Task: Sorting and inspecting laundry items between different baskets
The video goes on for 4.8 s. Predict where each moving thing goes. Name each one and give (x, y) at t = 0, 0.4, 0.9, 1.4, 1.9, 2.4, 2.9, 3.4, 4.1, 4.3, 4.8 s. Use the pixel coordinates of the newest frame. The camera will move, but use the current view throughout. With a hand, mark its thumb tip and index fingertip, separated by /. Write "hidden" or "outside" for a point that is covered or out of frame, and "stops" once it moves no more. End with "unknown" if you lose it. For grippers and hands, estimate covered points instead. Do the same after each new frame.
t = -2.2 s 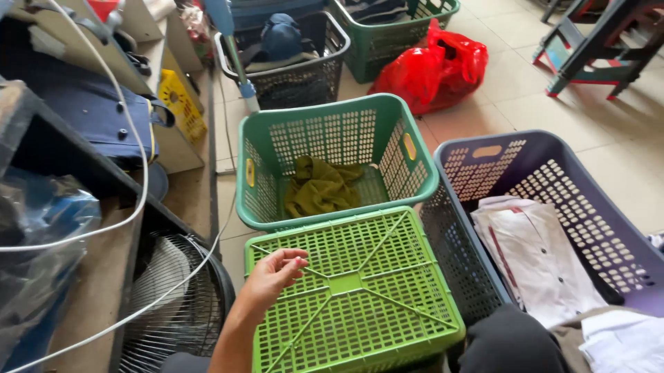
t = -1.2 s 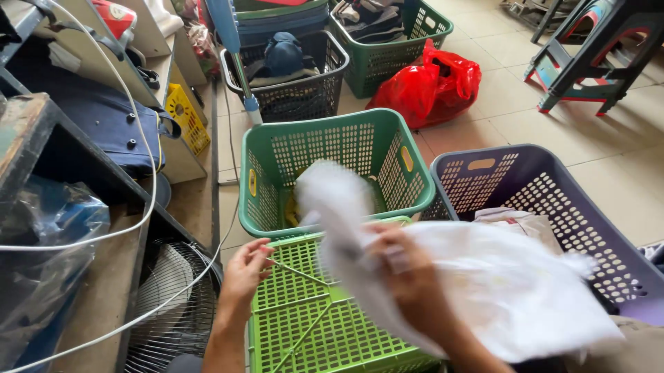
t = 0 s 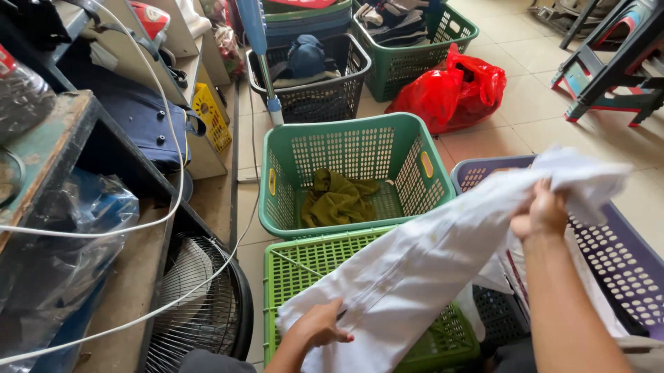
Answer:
white button-up shirt with blue trim: (425, 259) (423, 141) (393, 269) (425, 267) (367, 256) (357, 266) (367, 278) (364, 283) stops
left hand: (351, 339)/(337, 308) (318, 267)/(296, 240) (344, 336)/(337, 293) (371, 339)/(373, 333) (331, 298)/(317, 289) (348, 296)/(335, 280) (348, 296)/(355, 291) (342, 301)/(331, 300) (358, 293)/(360, 291) (357, 289)/(357, 291) (353, 290)/(354, 291)
right hand: (548, 184)/(546, 180) (459, 114)/(447, 114) (447, 247)/(465, 251) (482, 221)/(478, 210) (398, 226)/(394, 217) (356, 305)/(361, 276) (374, 298)/(375, 290) (363, 344)/(364, 330) (369, 296)/(373, 298) (368, 301)/(372, 303) (367, 294)/(362, 294)

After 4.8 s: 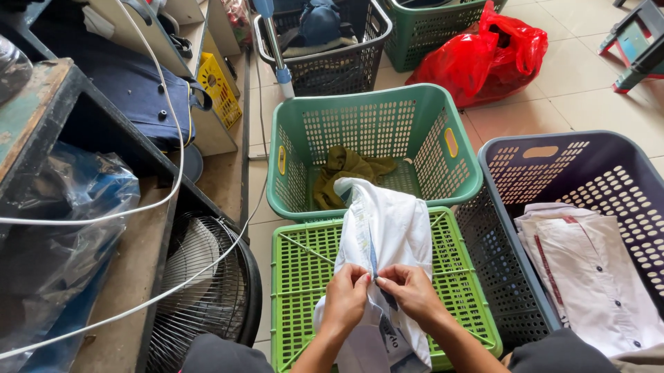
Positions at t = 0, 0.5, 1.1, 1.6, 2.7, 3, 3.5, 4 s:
left hand: (365, 277)/(366, 279) (360, 274)/(360, 278) (356, 287)/(351, 290) (369, 283)/(370, 285) (341, 273)/(339, 270) (367, 279)/(363, 283) (373, 277)/(374, 279) (367, 273)/(370, 274)
right hand: (380, 283)/(375, 282) (380, 284)/(375, 284) (388, 340)/(388, 338) (377, 284)/(377, 286) (388, 284)/(395, 291) (384, 317)/(398, 321) (384, 282)/(389, 287) (381, 279)/(380, 282)

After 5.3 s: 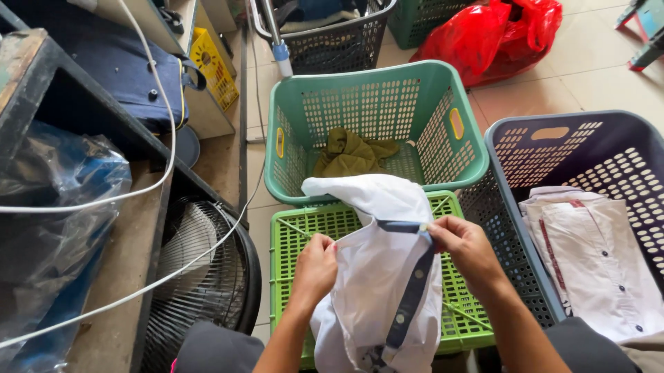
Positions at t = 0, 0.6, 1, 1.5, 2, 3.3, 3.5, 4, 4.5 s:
white button-up shirt with blue trim: (380, 269) (390, 268) (392, 274) (403, 261) (395, 266) (388, 268) (387, 270) stops
left hand: (333, 248)/(334, 252) (368, 262)/(380, 230) (393, 306)/(413, 245) (395, 279)/(397, 255) (379, 262)/(379, 241) (368, 251)/(369, 251) (344, 247)/(347, 232) (366, 257)/(364, 257) (370, 257)/(371, 263)
right hand: (429, 231)/(424, 241) (397, 348)/(404, 349) (414, 254)/(437, 240) (471, 205)/(454, 196) (395, 255)/(394, 250) (385, 263)/(382, 262) (384, 285)/(384, 287) (384, 268)/(390, 275) (386, 267)/(384, 265)

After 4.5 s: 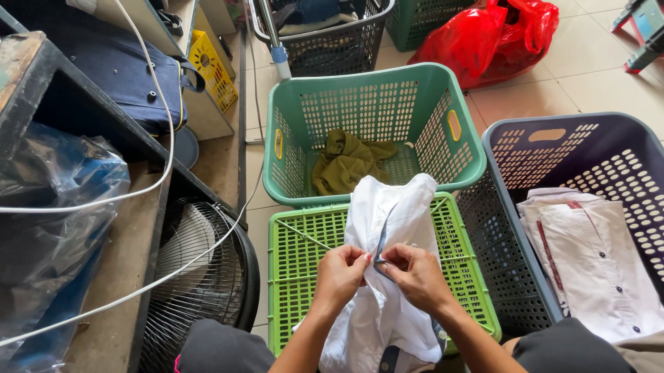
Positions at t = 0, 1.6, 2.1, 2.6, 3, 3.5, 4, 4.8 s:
left hand: (367, 259)/(368, 264) (342, 236)/(344, 241) (356, 259)/(356, 226) (386, 267)/(384, 269) (376, 263)/(378, 259) (378, 259)/(383, 261) (383, 262)/(383, 262) (333, 252)/(337, 234)

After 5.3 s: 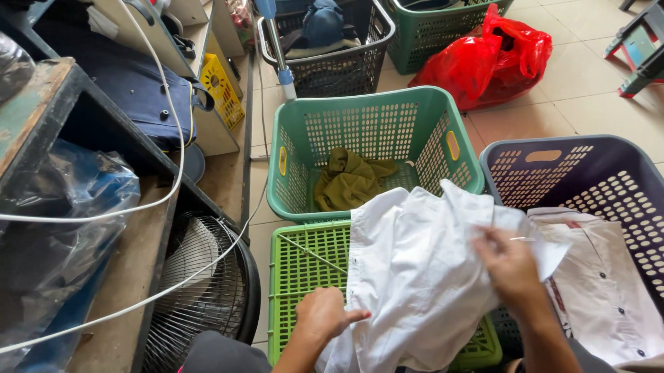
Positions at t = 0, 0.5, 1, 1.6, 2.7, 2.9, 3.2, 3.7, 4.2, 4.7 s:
white button-up shirt with blue trim: (423, 278) (412, 265) (405, 265) (397, 259) (403, 266) (405, 265) (410, 265) (414, 264) (412, 266) (412, 273)
left hand: (369, 317)/(332, 317) (312, 236)/(322, 232) (296, 235)/(304, 225) (280, 229)/(240, 211) (368, 282)/(362, 274) (367, 271)/(363, 275) (315, 237)/(319, 244) (343, 266)/(346, 273) (371, 272)/(353, 278) (367, 288)/(367, 285)
right hand: (476, 243)/(475, 229) (401, 292)/(400, 300) (391, 293)/(387, 294) (485, 241)/(475, 240) (428, 261)/(426, 257) (402, 293)/(400, 279) (402, 291)/(426, 295) (427, 265)/(430, 250) (401, 307)/(375, 261) (392, 287)/(413, 257)

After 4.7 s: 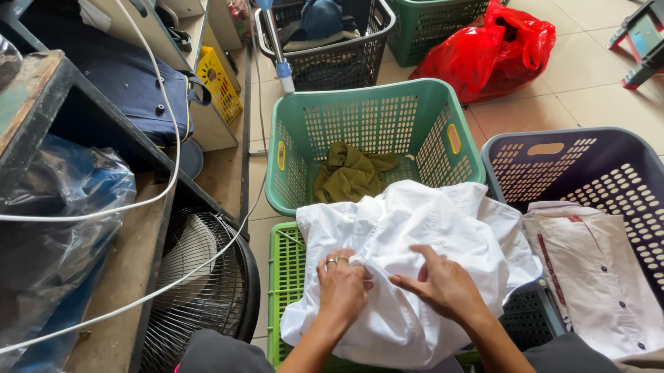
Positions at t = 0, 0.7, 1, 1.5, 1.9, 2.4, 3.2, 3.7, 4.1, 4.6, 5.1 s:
white button-up shirt with blue trim: (413, 267) (419, 262) (417, 263) (416, 263) (415, 265) (412, 263) (412, 264) (413, 258) (421, 255) stops
left hand: (368, 283)/(367, 280) (362, 285)/(363, 277) (350, 286)/(338, 291) (355, 276)/(345, 276) (372, 270)/(373, 270) (317, 251)/(321, 235) (376, 281)/(380, 260) (313, 238)/(314, 235) (375, 267)/(377, 260) (342, 259)/(361, 246) (375, 279)/(362, 271)
right hand: (392, 282)/(414, 252) (400, 259)/(410, 241) (431, 259)/(423, 238) (409, 259)/(405, 240) (378, 282)/(391, 287) (425, 276)/(443, 289) (410, 271)/(416, 242) (473, 232)/(465, 231) (382, 274)/(404, 232) (410, 270)/(404, 249) (393, 269)/(381, 254)

